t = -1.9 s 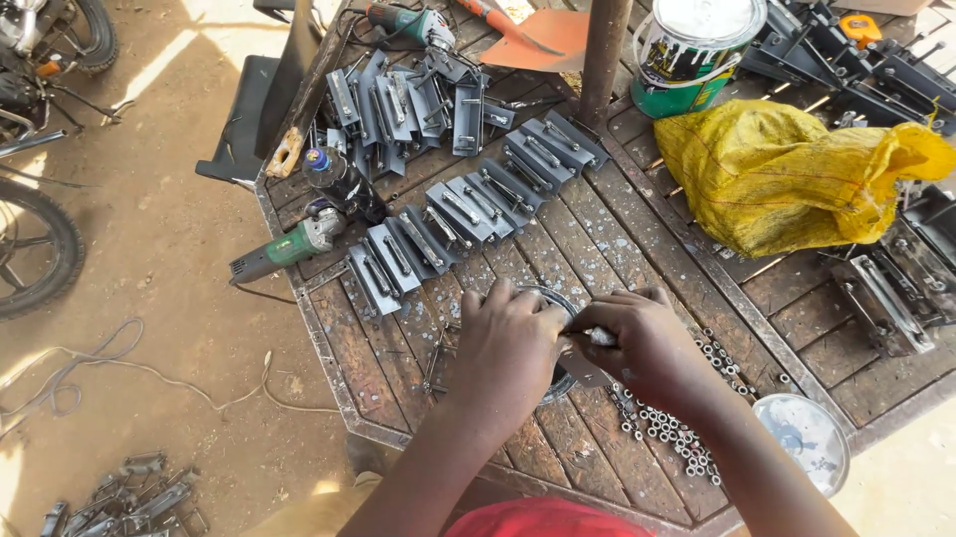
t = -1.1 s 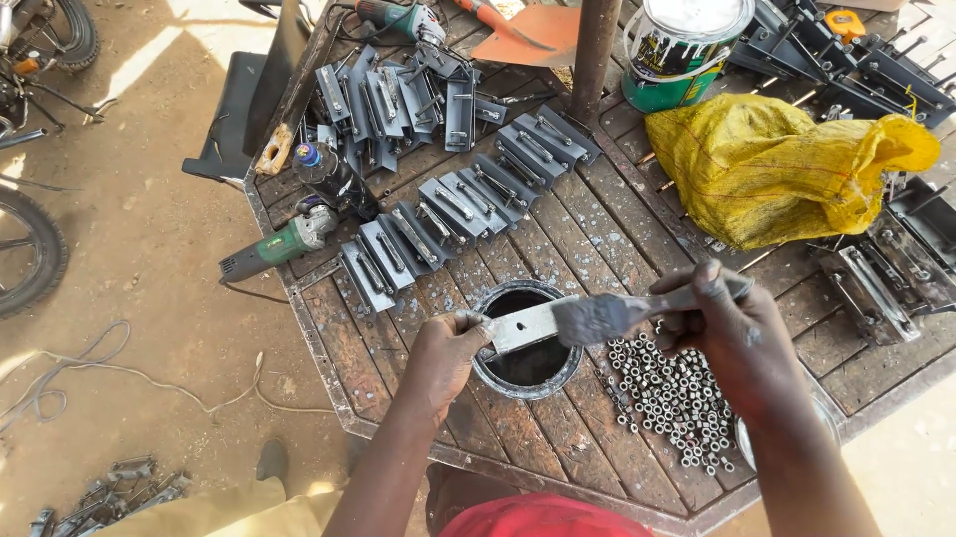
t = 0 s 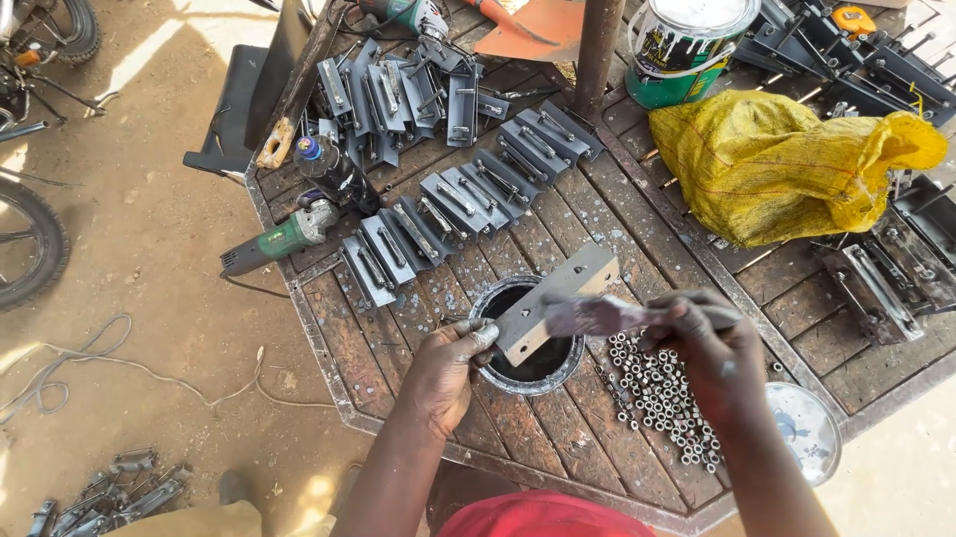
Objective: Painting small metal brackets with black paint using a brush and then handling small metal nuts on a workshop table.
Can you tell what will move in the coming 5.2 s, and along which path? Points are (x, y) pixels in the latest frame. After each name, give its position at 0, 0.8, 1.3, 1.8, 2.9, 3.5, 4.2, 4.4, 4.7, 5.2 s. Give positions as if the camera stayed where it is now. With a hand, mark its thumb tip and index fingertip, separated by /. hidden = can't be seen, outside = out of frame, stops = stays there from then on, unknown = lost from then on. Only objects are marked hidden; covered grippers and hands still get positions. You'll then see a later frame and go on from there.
paint brush: (627, 316) (617, 335) (594, 338) (693, 293) (556, 318) stops
grey angle bracket with holes: (553, 303) (542, 306) (552, 331) (515, 322) (369, 347) (342, 372) (407, 408) (437, 419) (453, 428) (467, 432)
square metal U-bolt: (425, 368) (425, 368) (425, 368) (425, 368) (425, 368) (433, 366) (449, 447) (470, 458) (490, 466) (501, 456)
left hand: (494, 329)/(496, 325) (493, 337)/(489, 321) (501, 354)/(509, 337) (472, 348)/(473, 349) (350, 402)/(351, 389) (311, 410)/(319, 400) (357, 429)/(361, 412) (384, 440)/(389, 424) (401, 451)/(410, 432) (415, 457)/(422, 435)
right hand: (676, 303)/(651, 314) (663, 332)/(634, 337) (633, 333)/(611, 337) (700, 332)/(695, 305) (417, 399)/(422, 359) (436, 378)/(437, 383) (477, 442)/(470, 429) (500, 453)/(486, 442) (520, 463)/(505, 454) (534, 461)/(517, 443)

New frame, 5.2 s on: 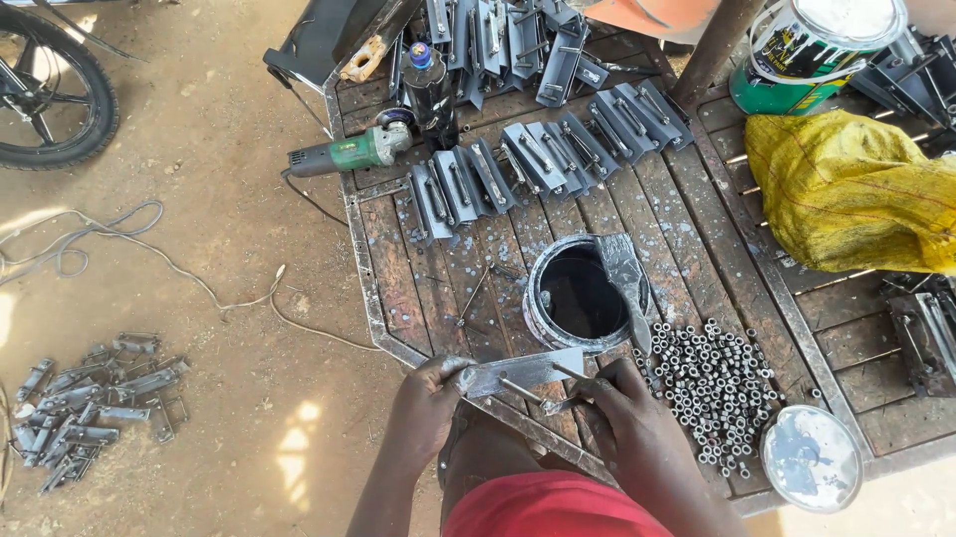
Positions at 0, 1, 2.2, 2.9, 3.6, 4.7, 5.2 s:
grey angle bracket with holes: (521, 371) (524, 373) (526, 372) (531, 373) (533, 379) (496, 367) (474, 358)
square metal U-bolt: (556, 400) (556, 391) (568, 402) (563, 393) (550, 390) hidden (457, 359)
left hand: (467, 382)/(474, 365) (470, 377)/(479, 366) (465, 376)/(478, 367) (474, 378)/(482, 376) (478, 381)/(490, 375) (473, 392)/(481, 340) (438, 325)/(437, 296)
right hand: (590, 411)/(576, 390) (573, 407)/(556, 384) (572, 424)/(564, 404) (565, 413)/(563, 391) (557, 410)/(546, 381) (533, 372)/(507, 357) (489, 372)/(497, 363)

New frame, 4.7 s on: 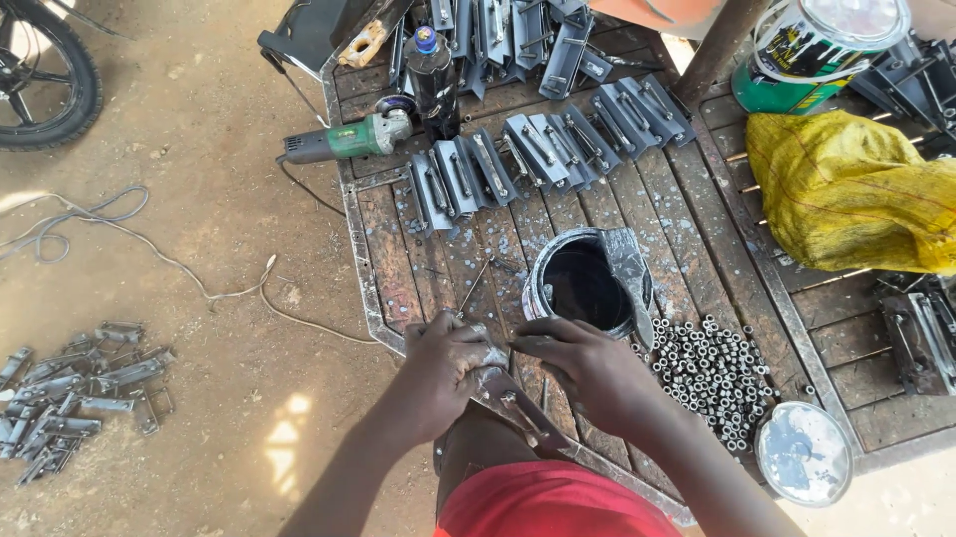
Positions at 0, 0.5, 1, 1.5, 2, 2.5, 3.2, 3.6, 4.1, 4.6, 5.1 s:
paint brush: (633, 280) (633, 280) (633, 280) (633, 280) (633, 280) (629, 280) (609, 337) (602, 341) (669, 313) (636, 358) (658, 339)
grey angle bracket with holes: (500, 358) (477, 349) (469, 347) (472, 343) (460, 339) (472, 374) (498, 351) (497, 349) (507, 311) (500, 297) (508, 295)
square metal U-bolt: hidden (460, 350) (468, 367) (475, 383) hidden hidden hidden hidden (485, 328) stops
left hand: (476, 384)/(485, 331) (442, 315)/(441, 286) (461, 363)/(481, 367) (471, 346)/(490, 363) (454, 343)/(440, 388) (493, 360)/(441, 384) (537, 350)/(476, 331) (529, 350)/(470, 320) (522, 330)/(456, 300) (520, 367)/(456, 277) (523, 358)/(461, 270)
right hand: (539, 364)/(512, 349) (492, 363)/(501, 355) (477, 345)/(477, 332) (489, 366)/(480, 337) (533, 358)/(521, 355) (654, 332)/(625, 312) (612, 356)/(604, 340) (601, 357)/(594, 339) (694, 313)/(674, 322) (656, 357)/(651, 370) (680, 339)/(673, 349)

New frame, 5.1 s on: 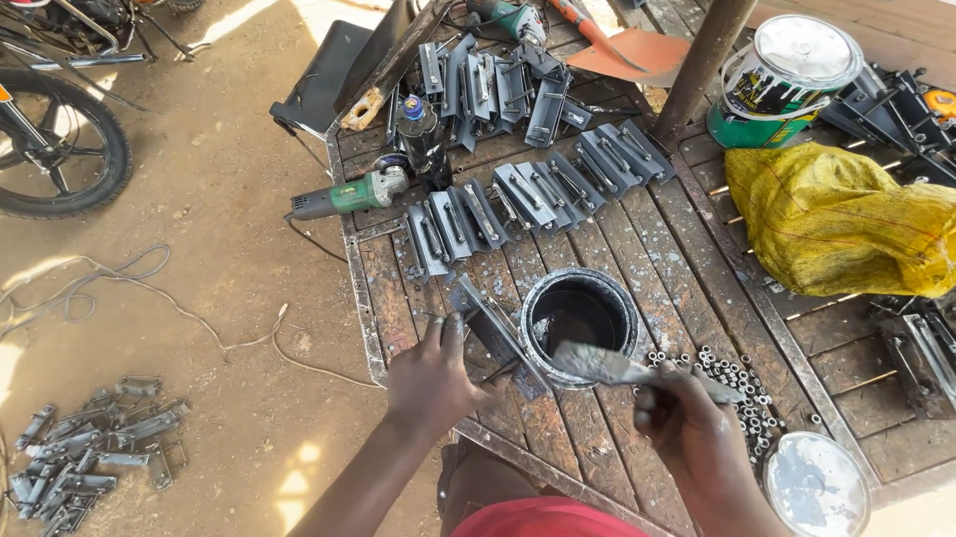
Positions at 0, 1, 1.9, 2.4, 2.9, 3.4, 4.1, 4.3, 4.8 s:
paint brush: (642, 374) (576, 384) (625, 344) (622, 317) stops
grey angle bracket with holes: (497, 337) (511, 388) (485, 396) (460, 400) (413, 403) (403, 396) (441, 387) (460, 384) (488, 390)
square metal U-bolt: (481, 365) hidden hidden (435, 426) (397, 434) (383, 411) (419, 423) (440, 419) (466, 425)
square metal U-bolt: (472, 322) (472, 322) (472, 322) (472, 322) (472, 322) (488, 326) (476, 338) (486, 362) (517, 385)
left hand: (514, 399)/(451, 316) (524, 386)/(467, 392) (505, 387)/(455, 388) (454, 385)/(451, 443) (406, 383)/(418, 436) (398, 403)/(392, 431) (398, 378)/(447, 429) (412, 376)/(466, 427) (433, 374)/(488, 430)
right hand: (662, 374)/(656, 384) (577, 371)/(583, 390) (618, 368)/(614, 336) (604, 393)/(612, 340) (494, 380)/(491, 375) (521, 351)/(510, 338) (498, 362)/(476, 360) (514, 389)/(492, 388) (547, 413)/(533, 398)

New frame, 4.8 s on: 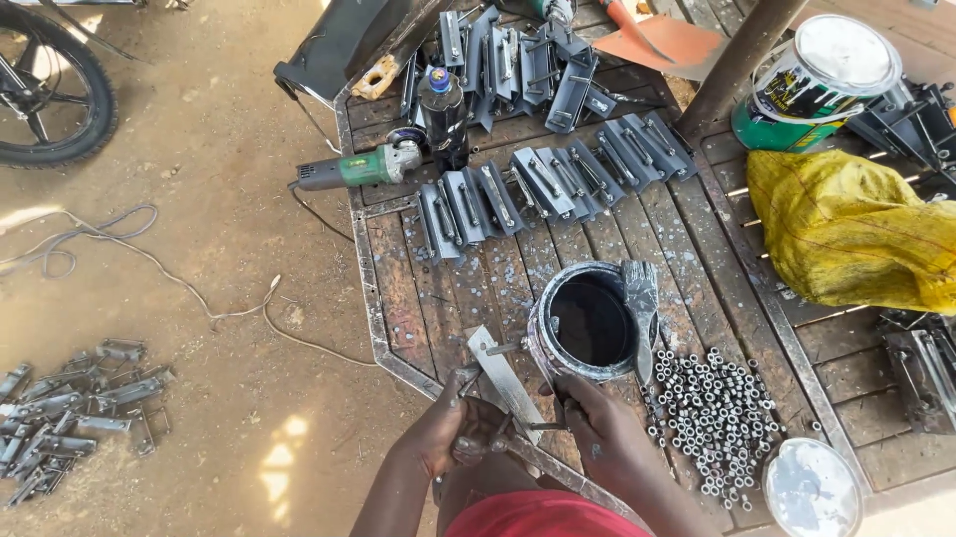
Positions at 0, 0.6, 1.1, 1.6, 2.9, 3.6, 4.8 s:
paint brush: (642, 313) (642, 313) (642, 313) (667, 312) (652, 385) (667, 380) (629, 354)
grey angle bracket with holes: (505, 383) (513, 393) (527, 402) (515, 386) (497, 333) (508, 337) (544, 381)
square metal U-bolt: (481, 418) (488, 426) (499, 428) (490, 419) (476, 374) (489, 379) (536, 413)
square metal U-bolt: (542, 382) (536, 391) (531, 404) (518, 389) (496, 333) (511, 340) hidden
left hand: (448, 363)/(503, 424) (462, 369)/(515, 434) (477, 374)/(518, 449) (455, 372)/(512, 421) (425, 340)/(510, 364) (450, 334)/(520, 372) (523, 363)/(533, 408)
right hand: (570, 412)/(555, 395) (553, 417)/(542, 399) (593, 377)/(586, 365) (674, 335)/(681, 319) (699, 402)/(695, 407) (729, 406)/(723, 399) (689, 358)/(668, 363)

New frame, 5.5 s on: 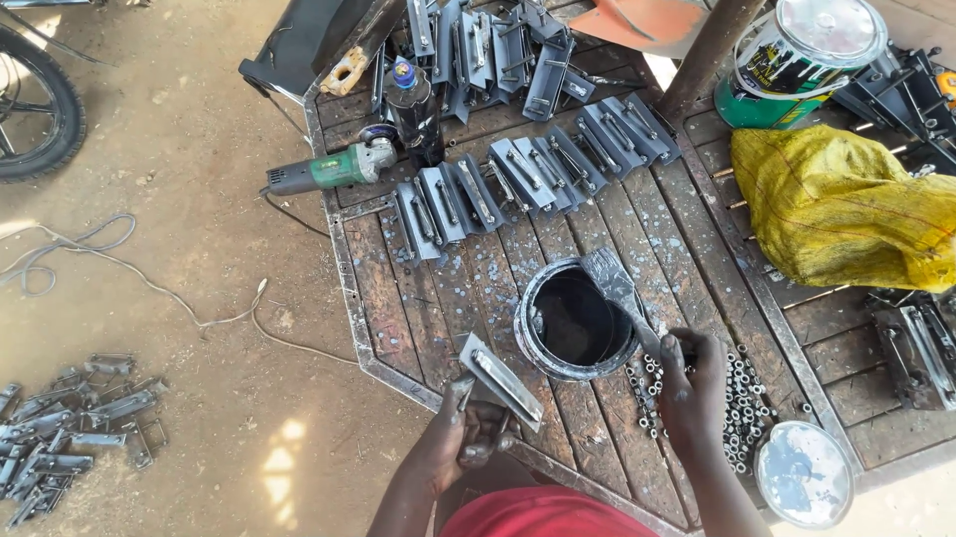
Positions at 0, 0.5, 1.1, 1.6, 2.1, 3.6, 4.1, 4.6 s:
grey angle bracket with holes: (500, 382) (485, 399) (411, 359) (397, 254) (382, 234) stops
square metal U-bolt: (481, 418) (429, 386) (368, 349) hidden hidden hidden hidden hidden
square metal U-bolt: (505, 385) (482, 399) (412, 355) (394, 252) (373, 234) stops
unpainted metal bracket with U-bolts: (916, 355) (916, 355) hidden hidden hidden outside (822, 368) (713, 412)
left hand: (451, 376)/(509, 427) (454, 385)/(502, 419) (353, 327)/(381, 393) (349, 280)/(360, 296) (390, 276)/(403, 293) (751, 411)/(749, 435) (744, 388)/(733, 409) (651, 418)/(646, 388)
right hand: (670, 341)/(672, 336) (485, 426)/(491, 371) (397, 368)/(418, 321) (378, 252)/(408, 231) (412, 271)/(419, 259) (890, 375)/(942, 382) (754, 413)/(756, 390) (690, 428)/(710, 435)

